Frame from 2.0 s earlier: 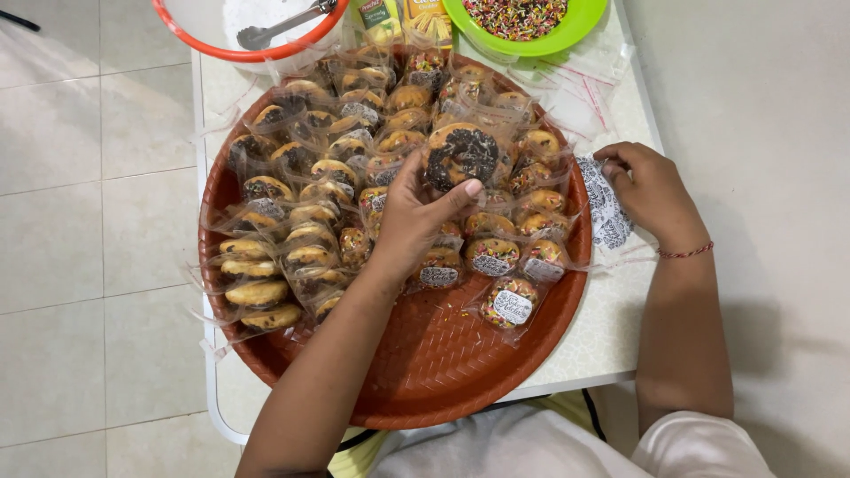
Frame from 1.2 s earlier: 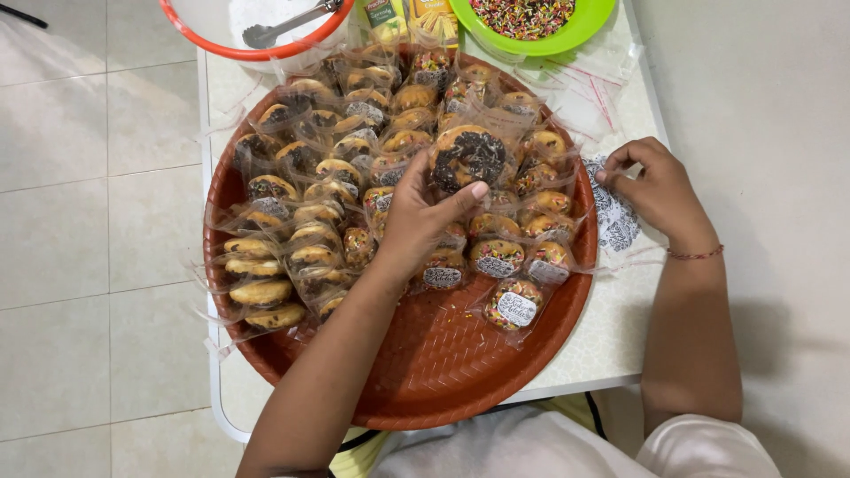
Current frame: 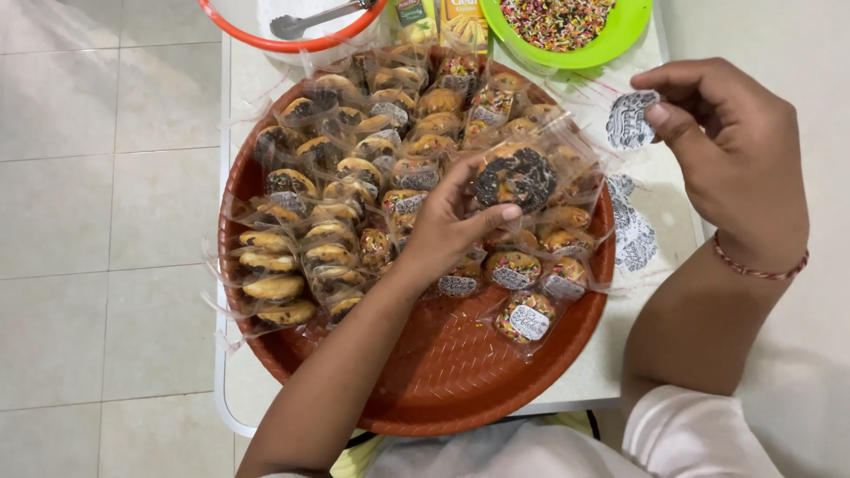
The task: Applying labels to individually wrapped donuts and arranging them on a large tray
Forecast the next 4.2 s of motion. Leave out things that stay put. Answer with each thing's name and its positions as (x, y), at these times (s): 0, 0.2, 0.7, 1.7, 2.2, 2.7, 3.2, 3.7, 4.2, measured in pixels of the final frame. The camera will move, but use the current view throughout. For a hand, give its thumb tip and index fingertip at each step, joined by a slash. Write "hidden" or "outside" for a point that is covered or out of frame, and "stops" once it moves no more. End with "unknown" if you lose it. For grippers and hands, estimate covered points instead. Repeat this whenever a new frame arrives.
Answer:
wrapped chocolate donut: (515, 179) (518, 182) (522, 189) (515, 180) (515, 178) (535, 156) (337, 100) (260, 157) (275, 180)
black-and-white printed label: (632, 119) (604, 131) (571, 172) (533, 177) (518, 189) (539, 174) (343, 112) hidden hidden
left hand: (512, 210)/(499, 158) (513, 212)/(499, 157) (522, 218)/(508, 162) (518, 211)/(504, 163) (520, 214)/(501, 163) (438, 204)/(404, 131) (284, 215)/(284, 176) (289, 231)/(279, 232) (289, 234)/(280, 216)
right hand: (651, 111)/(642, 85) (619, 121)/(631, 96) (585, 157)/(585, 138) (594, 142)/(555, 153) (572, 185)/(555, 139) (560, 188)/(572, 88) (370, 114)/(348, 66) (295, 152)/(270, 142) (250, 158)/(287, 160)

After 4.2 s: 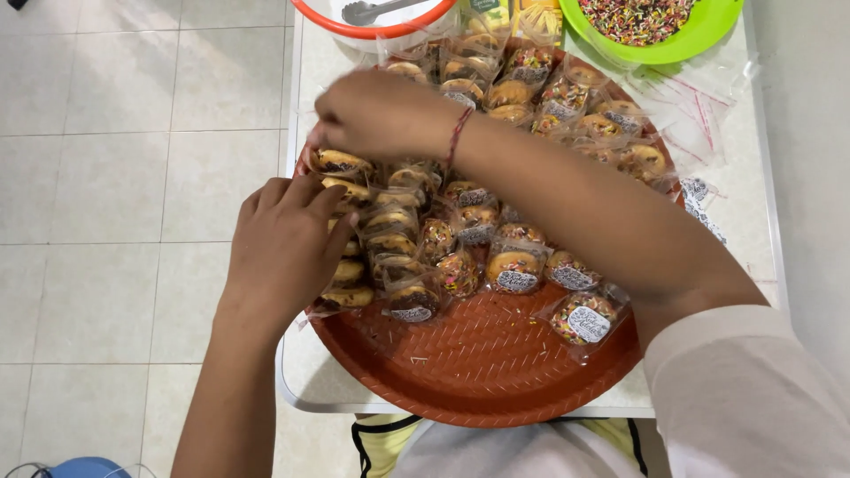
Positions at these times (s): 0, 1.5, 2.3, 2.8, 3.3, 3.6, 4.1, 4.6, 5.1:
wrapped chocolate donut: hidden (566, 183) (561, 186) (572, 200) (578, 203) (579, 196) (579, 191) (577, 189) (572, 188)
black-and-white printed label: hidden (698, 190) (700, 186) (731, 134) (652, 147) (644, 172) (606, 180) (606, 182) (582, 190)
left hand: (349, 217)/(339, 199) (584, 202)/(569, 164) (578, 209)/(546, 170) (581, 228)/(571, 179) (577, 232)/(564, 176) (578, 224)/(567, 165) (576, 219)/(566, 163) (574, 216)/(559, 160) (573, 216)/(553, 160)
right hand: (316, 140)/(350, 144) (723, 186)/(711, 178) (706, 187)/(717, 188) (774, 141)/(711, 119) (669, 139)/(662, 122) (657, 158)/(642, 136) (652, 142)/(636, 136) (696, 127)/(623, 160) (694, 133)/(632, 163)

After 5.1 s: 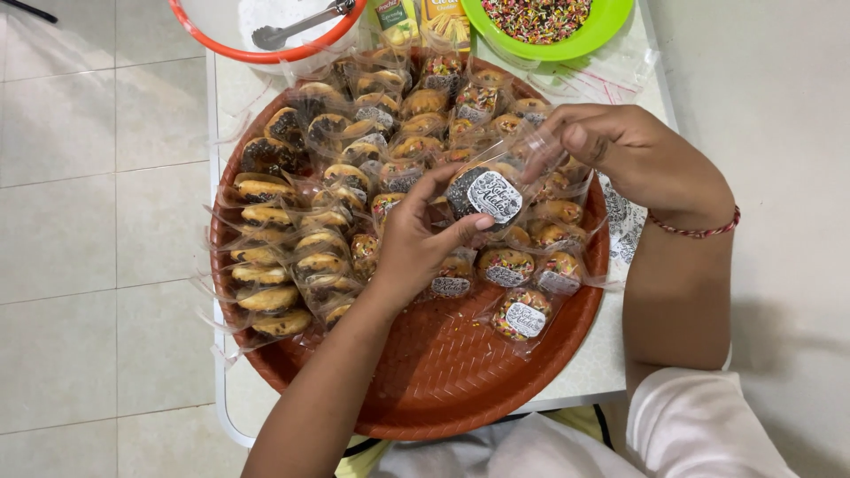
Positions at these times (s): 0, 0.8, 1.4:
wrapped chocolate donut: (482, 197) (485, 190) (295, 89)
black-and-white printed label: (494, 197) (490, 202) (305, 106)
left hand: (487, 223)/(464, 171) (493, 222)/(465, 163) (497, 230)/(456, 155)
right hand: (565, 137)/(526, 168) (513, 205)/(495, 107) (325, 99)/(302, 64)

